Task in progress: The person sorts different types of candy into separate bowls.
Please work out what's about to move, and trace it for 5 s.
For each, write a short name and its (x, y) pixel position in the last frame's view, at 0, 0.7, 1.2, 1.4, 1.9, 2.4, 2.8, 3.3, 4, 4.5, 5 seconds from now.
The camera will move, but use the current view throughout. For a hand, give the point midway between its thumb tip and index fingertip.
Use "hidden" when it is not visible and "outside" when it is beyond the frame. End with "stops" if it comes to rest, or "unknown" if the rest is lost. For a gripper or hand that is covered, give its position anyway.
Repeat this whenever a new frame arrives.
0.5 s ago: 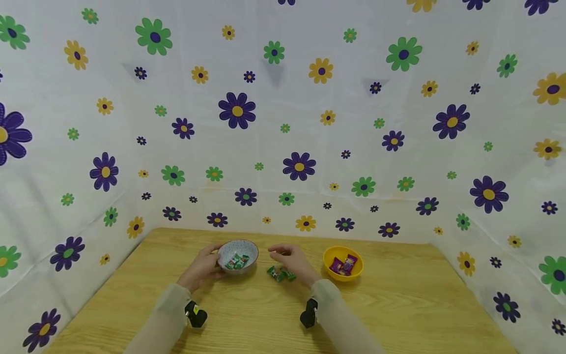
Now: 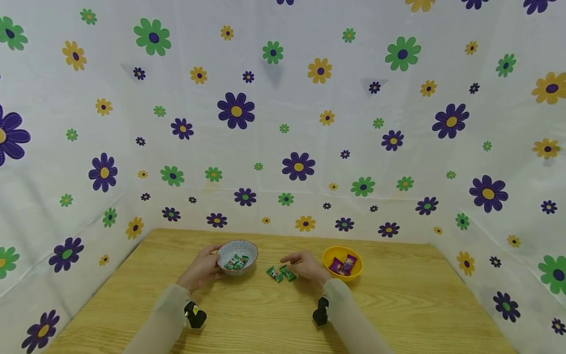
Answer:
green wrapped candy: (287, 273) (289, 277) (292, 283) (291, 282) (285, 271) (267, 257) (253, 255) (245, 256) hidden hidden hidden
right hand: (275, 259) (277, 267) (280, 271) (280, 268) (276, 259) (262, 248) (248, 245) (240, 245) (244, 252) (258, 252) (264, 263)

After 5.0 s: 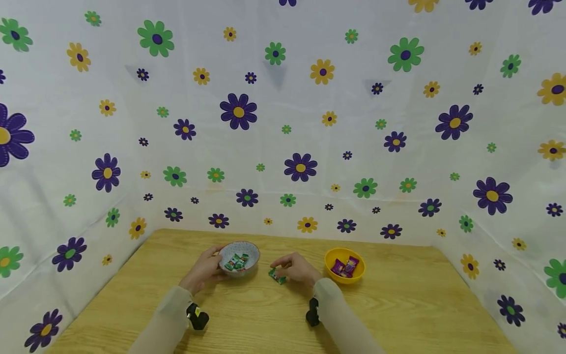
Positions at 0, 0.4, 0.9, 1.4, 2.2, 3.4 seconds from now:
green wrapped candy: (277, 275) (279, 276) (279, 279) (280, 279) (268, 263) hidden
right hand: (266, 264) (268, 266) (268, 269) (270, 269) (261, 255) (248, 246)

